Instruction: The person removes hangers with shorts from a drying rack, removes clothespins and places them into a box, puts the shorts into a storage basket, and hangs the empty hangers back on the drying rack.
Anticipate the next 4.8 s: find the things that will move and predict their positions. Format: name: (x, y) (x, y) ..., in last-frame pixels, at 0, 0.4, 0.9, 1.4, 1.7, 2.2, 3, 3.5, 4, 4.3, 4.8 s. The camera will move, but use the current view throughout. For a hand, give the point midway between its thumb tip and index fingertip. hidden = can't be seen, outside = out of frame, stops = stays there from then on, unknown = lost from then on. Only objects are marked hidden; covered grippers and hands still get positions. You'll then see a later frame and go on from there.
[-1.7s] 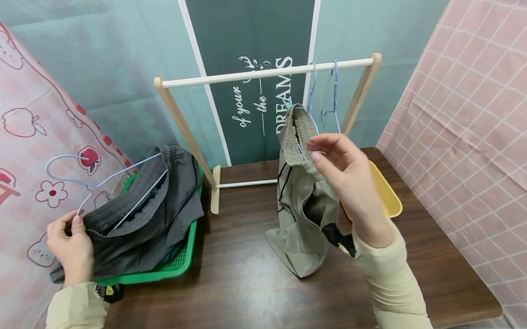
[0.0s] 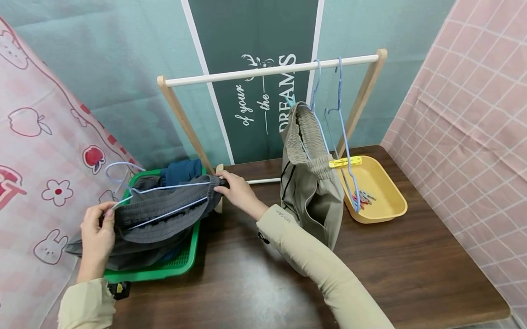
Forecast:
light blue wire hanger: (152, 201) (157, 202) (159, 188) (159, 184) (156, 185) (159, 184) (144, 180) (150, 181) (161, 180) (164, 175) (173, 171)
left hand: (112, 208) (123, 210) (114, 200) (116, 200) (115, 202) (122, 203) (112, 199) (118, 197) (126, 192) (128, 187) (145, 182)
right hand: (218, 181) (228, 178) (234, 175) (236, 175) (232, 175) (237, 173) (208, 197) (183, 229) (179, 241) (181, 241) (207, 219)

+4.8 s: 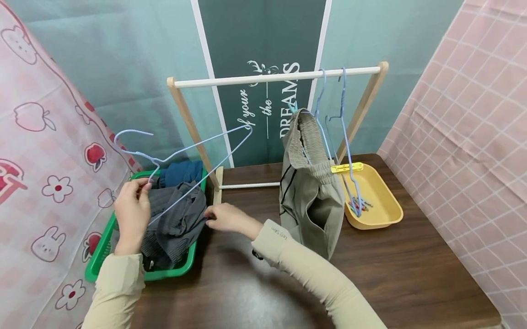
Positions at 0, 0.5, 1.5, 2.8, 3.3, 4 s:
light blue wire hanger: (177, 171) (191, 162) (211, 160) (237, 160) (243, 155) (244, 142)
left hand: (149, 181) (168, 181) (190, 174) (236, 174) (245, 168) (247, 148)
right hand: (208, 220) (229, 181) (373, 110) (379, 96) (370, 100) (369, 101)

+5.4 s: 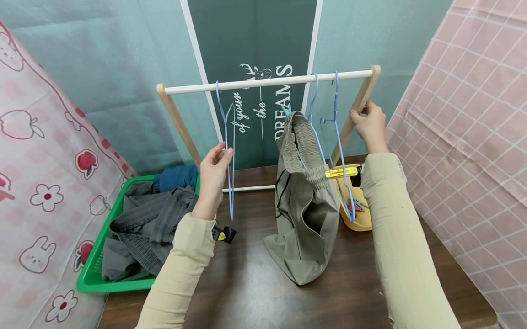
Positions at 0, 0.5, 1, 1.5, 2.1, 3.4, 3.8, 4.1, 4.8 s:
khaki shorts: (306, 205) (306, 205) (306, 205) (310, 205) (301, 205) (285, 201) (280, 201) (278, 201) (275, 196)
light blue wire hanger: (314, 133) (314, 133) (314, 133) (315, 134) (307, 134) (277, 133) (269, 133) (265, 131) (259, 127)
teal clothespin: (287, 111) (287, 111) (287, 111) (287, 111) (290, 111) (261, 107) (256, 106) (256, 105) (253, 98)
yellow clothespin: (334, 173) (334, 173) (334, 173) (334, 173) (317, 174) (293, 171) (284, 172) (279, 171) (271, 169)
left hand: (231, 145) (259, 148) (313, 163) (329, 159) (318, 159) (289, 157) (279, 159) (274, 158) (265, 154)

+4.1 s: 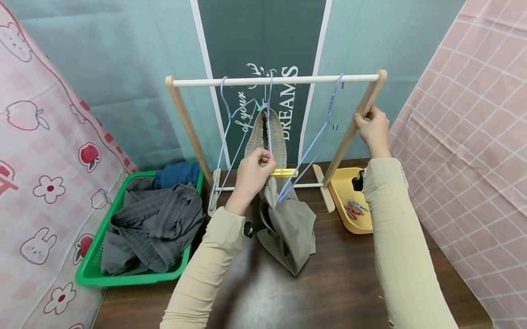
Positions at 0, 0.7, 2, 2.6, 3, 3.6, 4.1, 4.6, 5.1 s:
khaki shorts: (280, 201) (277, 195) (269, 187) (259, 183) (246, 184) (228, 192) (206, 197) (182, 196) (164, 206)
light blue wire hanger: (268, 131) (264, 127) (263, 128) (247, 127) (233, 132) (200, 146) (157, 159) (95, 170) (75, 175)
teal clothespin: (261, 105) (259, 98) (301, 98) (291, 91) (280, 90) (266, 97) (228, 101) (168, 95) (132, 100)
yellow clothespin: (282, 172) (274, 169) (241, 182) (223, 185) (201, 191) (161, 203) (120, 218) (68, 240) (53, 252)
left hand: (277, 158) (269, 154) (241, 152) (222, 152) (203, 156) (163, 166) (116, 185) (61, 207) (42, 216)

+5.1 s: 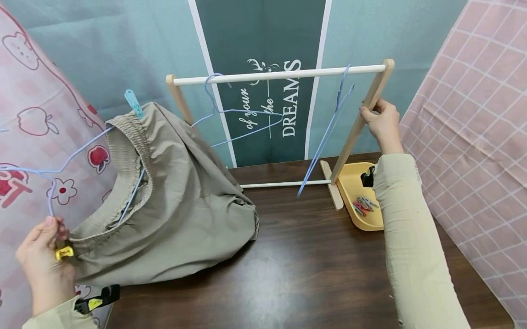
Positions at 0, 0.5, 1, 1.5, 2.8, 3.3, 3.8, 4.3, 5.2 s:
khaki shorts: (169, 206) (168, 224) (173, 233) (170, 233) (110, 179) (109, 184) (107, 189) (138, 203) (142, 215)
light blue wire hanger: (82, 178) (98, 187) (115, 194) (111, 191) (64, 148) (53, 148) (42, 148) (90, 171) (99, 196)
teal clothespin: (134, 103) (147, 126) (164, 152) (147, 145) (2, 57) (15, 57) (27, 56) (149, 108) (174, 146)
yellow clothespin: (64, 252) (73, 252) (88, 251) (90, 246) (39, 229) (44, 230) (50, 230) (70, 238) (64, 254)
left hand: (53, 218) (71, 217) (93, 222) (88, 218) (3, 201) unknown

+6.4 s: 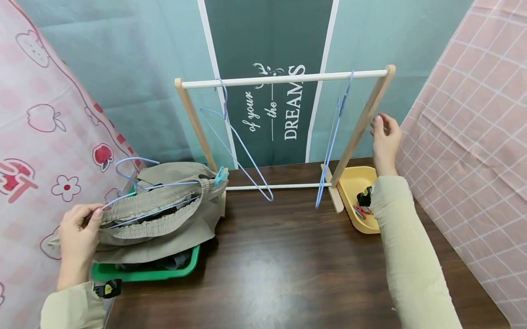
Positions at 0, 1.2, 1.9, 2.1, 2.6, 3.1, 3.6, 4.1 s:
khaki shorts: (156, 215) (166, 213) (168, 213) stops
light blue wire hanger: (147, 197) (165, 194) (171, 194) (172, 194) (174, 192) stops
teal clothespin: (221, 175) (234, 178) (238, 180) (239, 181) (239, 183) (242, 184) (244, 185) (251, 183)
left hand: (102, 207) (126, 201) (134, 200) (132, 200) (134, 194) stops
right hand: (386, 113) (282, 179) (247, 179) (245, 178) (247, 181) (249, 184) (252, 183) (263, 182)

